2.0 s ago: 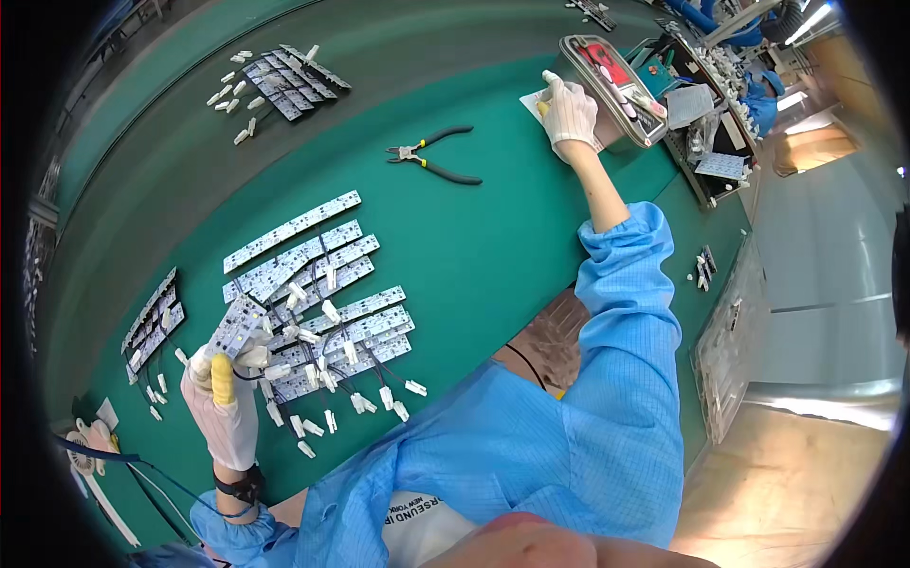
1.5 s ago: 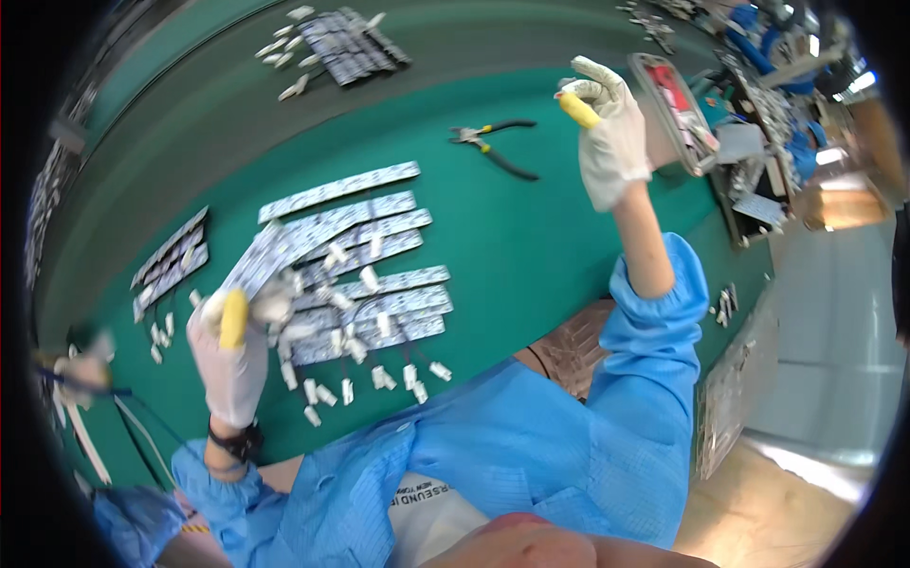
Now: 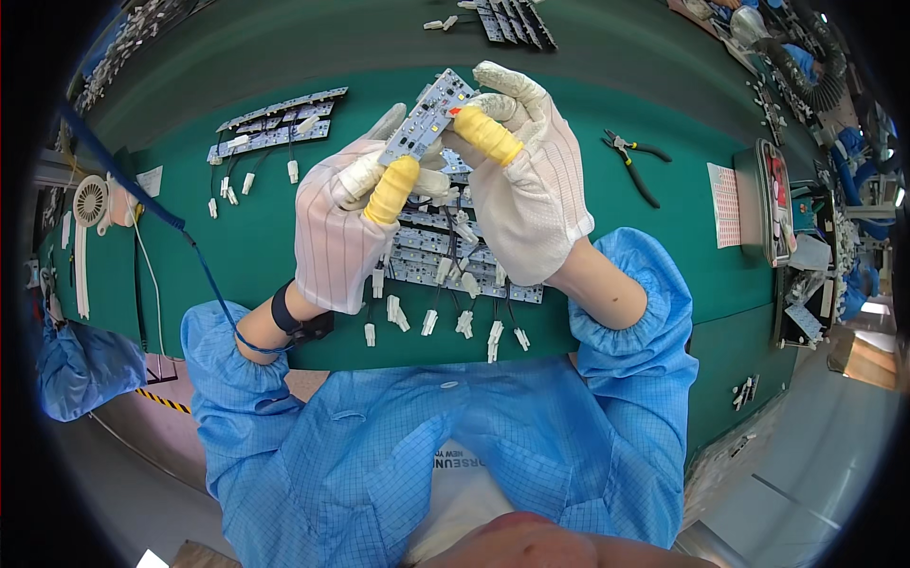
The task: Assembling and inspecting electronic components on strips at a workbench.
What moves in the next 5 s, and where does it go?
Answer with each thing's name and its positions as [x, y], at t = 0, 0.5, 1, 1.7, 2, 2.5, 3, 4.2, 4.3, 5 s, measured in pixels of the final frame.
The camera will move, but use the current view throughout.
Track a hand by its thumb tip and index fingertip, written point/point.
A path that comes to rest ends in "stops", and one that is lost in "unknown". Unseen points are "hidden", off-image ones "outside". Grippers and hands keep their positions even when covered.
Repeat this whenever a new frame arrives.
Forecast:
small red sticker: [454, 112] [441, 130] hidden hidden hidden hidden hidden hidden hidden hidden
short white LED board: [427, 119] [420, 135] [598, 178] hidden hidden hidden hidden hidden hidden hidden
short white LED board: [486, 162] [486, 162] [486, 162] [486, 162] [429, 167] [414, 166] [417, 171] [463, 164] [464, 165] [470, 160]
bunch of wired LED strips: [515, 21] [515, 21] [515, 21] [515, 21] [515, 21] [485, 19] [489, 95] stops
left hand: [409, 176]/[415, 152] [413, 188]/[415, 162] [368, 212]/[393, 200] [349, 151]/[369, 157] [358, 171]/[383, 182] [380, 174]/[373, 141] [393, 208]/[390, 150] [401, 208]/[403, 143] [394, 209]/[393, 149] [387, 175]/[382, 139]
right hand: [448, 136]/[480, 79] [459, 125]/[492, 56] [620, 175]/[617, 153] [781, 261]/[789, 248] [509, 59]/outside [513, 44]/[493, 13] [586, 124]/[572, 71] [565, 166]/[541, 142] [561, 172]/[546, 134] [551, 182]/[525, 140]

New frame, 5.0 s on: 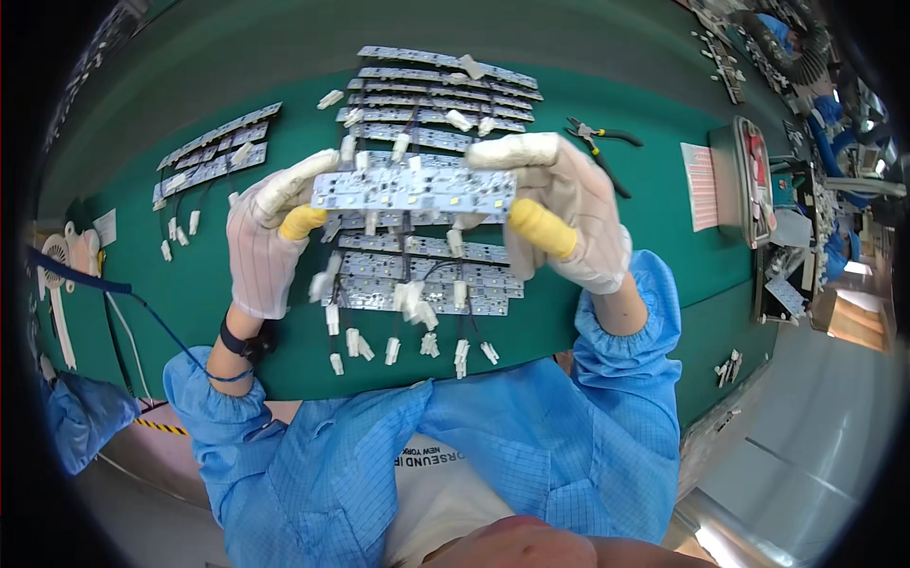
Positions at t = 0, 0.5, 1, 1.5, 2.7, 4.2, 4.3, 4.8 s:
short white LED board: [414, 190] [405, 189] [410, 191] [405, 178] [206, 126] stops
long white LED strip: [448, 61] [448, 61] [448, 61] [448, 61] [448, 61] [423, 193] [417, 195] [409, 206]
left hand: [331, 204]/[322, 161] [340, 217]/[317, 156] [340, 202]/[325, 147] [331, 208]/[343, 178] [214, 117]/[205, 89] [312, 287]/[301, 195] [304, 291]/[298, 192] [281, 258]/[272, 179]
right hand: [509, 209]/[479, 152] [544, 233]/[501, 150] [516, 211]/[492, 147] [518, 158]/[496, 167] [563, 77]/[554, 46] [579, 160]/[549, 128] [586, 163]/[559, 125] [592, 212]/[548, 151]

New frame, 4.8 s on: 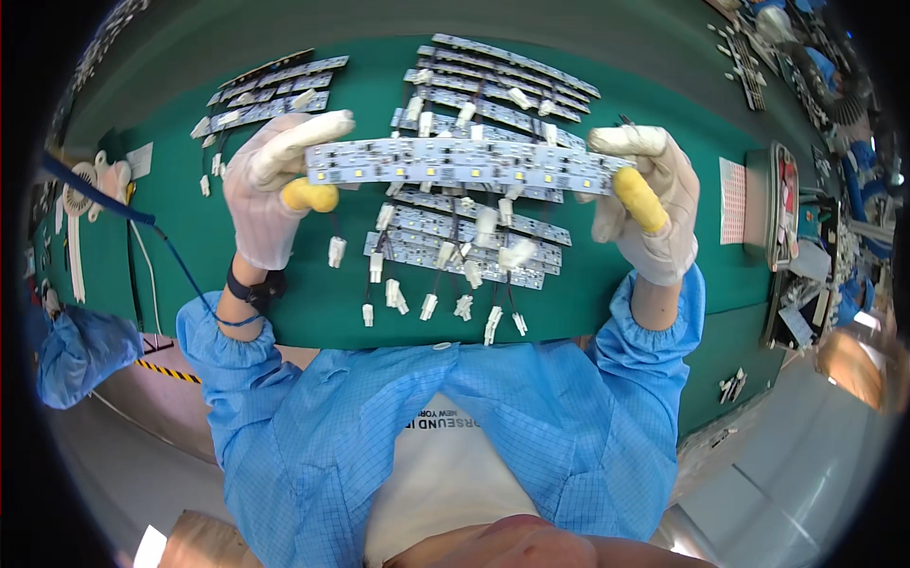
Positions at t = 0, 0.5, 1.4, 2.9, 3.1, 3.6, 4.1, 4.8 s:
long white LED strip: [469, 162] [483, 150] [454, 140] [452, 135] [458, 134] [457, 132] [337, 59] [275, 100]
left hand: [336, 193]/[335, 119] [325, 156]/[332, 97] [338, 171]/[341, 102] [309, 176]/[353, 116] [346, 137]/[361, 122] [314, 136]/[357, 123] [231, 70]/[254, 47] [227, 122]/[250, 97]
right hand: [640, 190]/[602, 134] [633, 185]/[591, 128] [620, 152]/[590, 115] [613, 130]/[579, 110] [617, 147]/[591, 141] [594, 154]/[582, 142] [565, 151]/[547, 113] [578, 105]/[576, 81]

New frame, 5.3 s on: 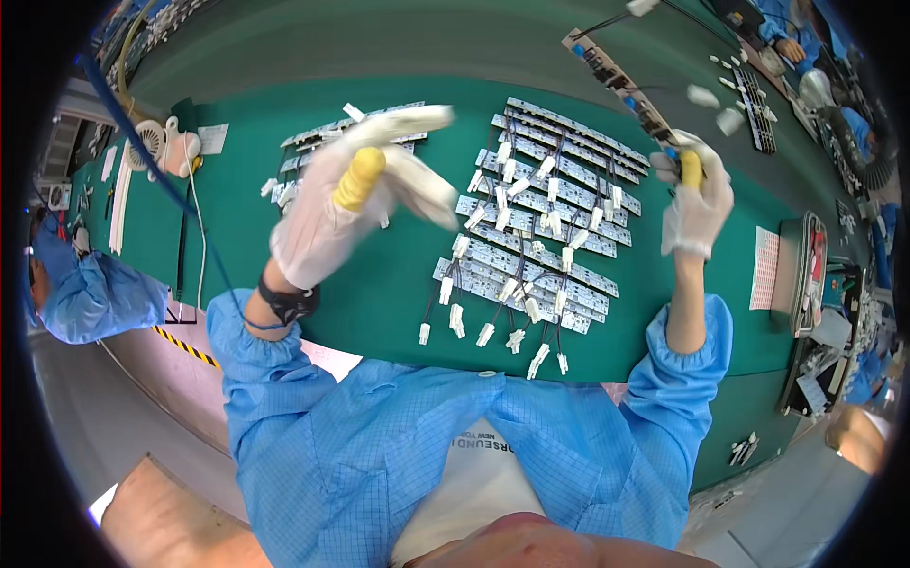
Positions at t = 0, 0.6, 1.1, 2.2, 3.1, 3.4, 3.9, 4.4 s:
long white LED strip: [623, 92] [542, 193] [547, 189] [541, 190] [535, 184] [538, 183] [526, 187] [536, 189]
left hand: [356, 168]/[443, 123] [468, 215]/[476, 155] [445, 215]/[439, 152] [425, 204]/[432, 142] [438, 194]/[445, 142] [430, 156]/[438, 127] [403, 207]/[430, 133] [412, 145]/[439, 140]
right hand: [680, 164]/[673, 144] [632, 209]/[627, 188] [678, 205]/[652, 172] [676, 216]/[648, 173] [672, 210]/[646, 174] [658, 235]/[633, 185] [647, 191]/[618, 169] [665, 207]/[630, 203]

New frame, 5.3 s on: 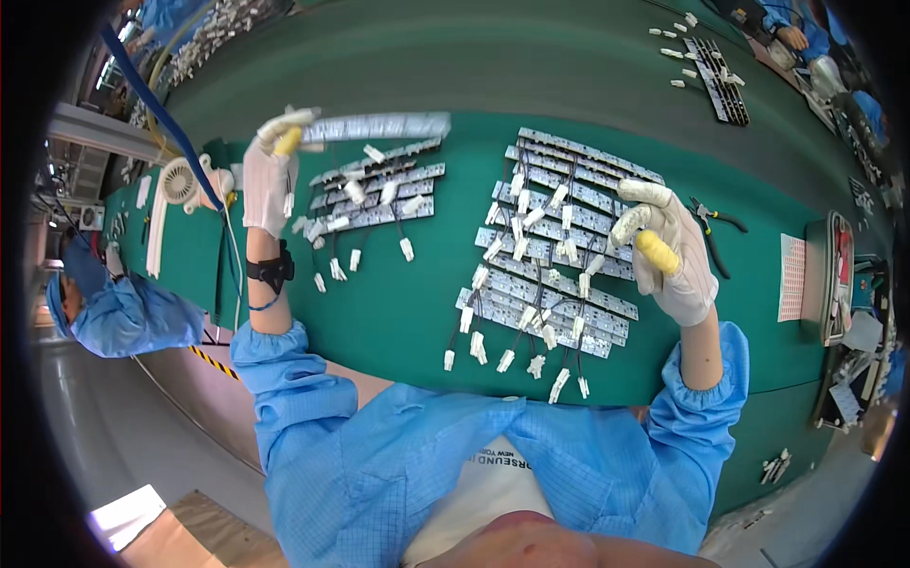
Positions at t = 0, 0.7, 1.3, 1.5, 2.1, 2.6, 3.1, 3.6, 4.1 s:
long white LED strip: [373, 126] [359, 79] [350, 46] [350, 46] [350, 46] [350, 46] hidden hidden hidden
stack of wired LED boards: [374, 195] [336, 74] [335, 44] stops
bunch of wired LED strips: [717, 81] [717, 81] [709, 63] [695, 54] [577, 137] [578, 152] stops
long white LED strip: hidden hidden hidden hidden [568, 114] [557, 134] [547, 198] [552, 209] [537, 203]
left hand: [297, 128]/[309, 117] [326, 103]/[307, 86] [584, 213]/[603, 162] [561, 287]/[588, 219] [502, 200]/[487, 145] [442, 164]/[438, 128] [472, 207]/[495, 177] [460, 245]/[466, 184] [444, 217]/[447, 165]
right hand: [654, 234]/[629, 192] [635, 256]/[615, 214] [693, 88]/[744, 69] [689, 84]/[711, 65] [632, 187]/[621, 136] [630, 146]/[614, 119] [644, 211]/[626, 198] [670, 209]/[660, 187] [661, 220]/[652, 189]

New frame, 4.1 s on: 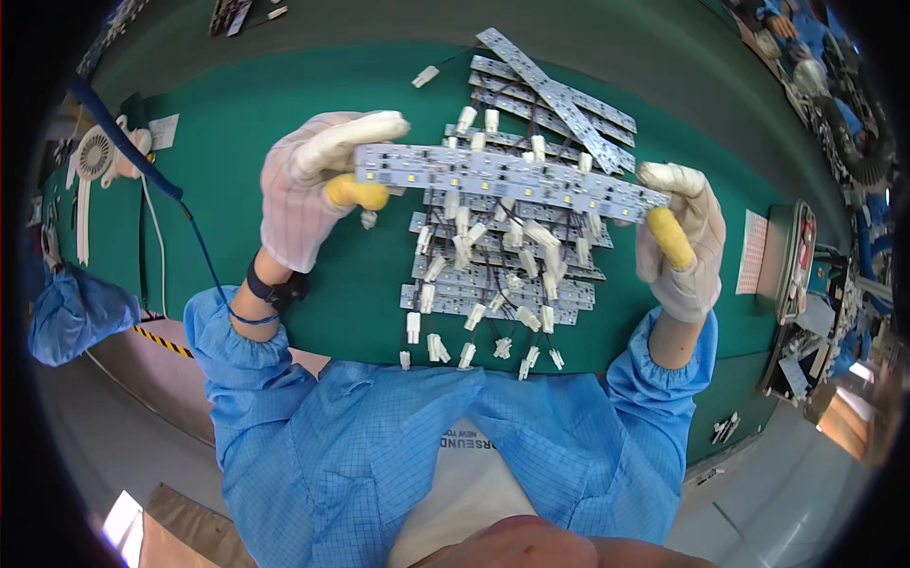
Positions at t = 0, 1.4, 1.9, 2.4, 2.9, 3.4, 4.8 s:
long white LED strip: [512, 177] [503, 175] [491, 197] [492, 195] [499, 199] [501, 162] [517, 172]
yellow and black cutting pliers: [696, 200] [696, 200] [568, 195] [559, 194] [594, 168] hidden [713, 196]
left hand: [388, 200]/[389, 121] [364, 151]/[394, 118] [402, 194]/[421, 144] [398, 184]/[418, 146] [401, 177]/[421, 145] [378, 175]/[393, 123] [363, 144]/[370, 102]
right hand: [659, 212]/[647, 169] [670, 205]/[703, 170] [564, 223]/[601, 172] [562, 226]/[586, 172] [598, 193]/[609, 155] [635, 191]/[638, 142] [657, 227]/[632, 166]

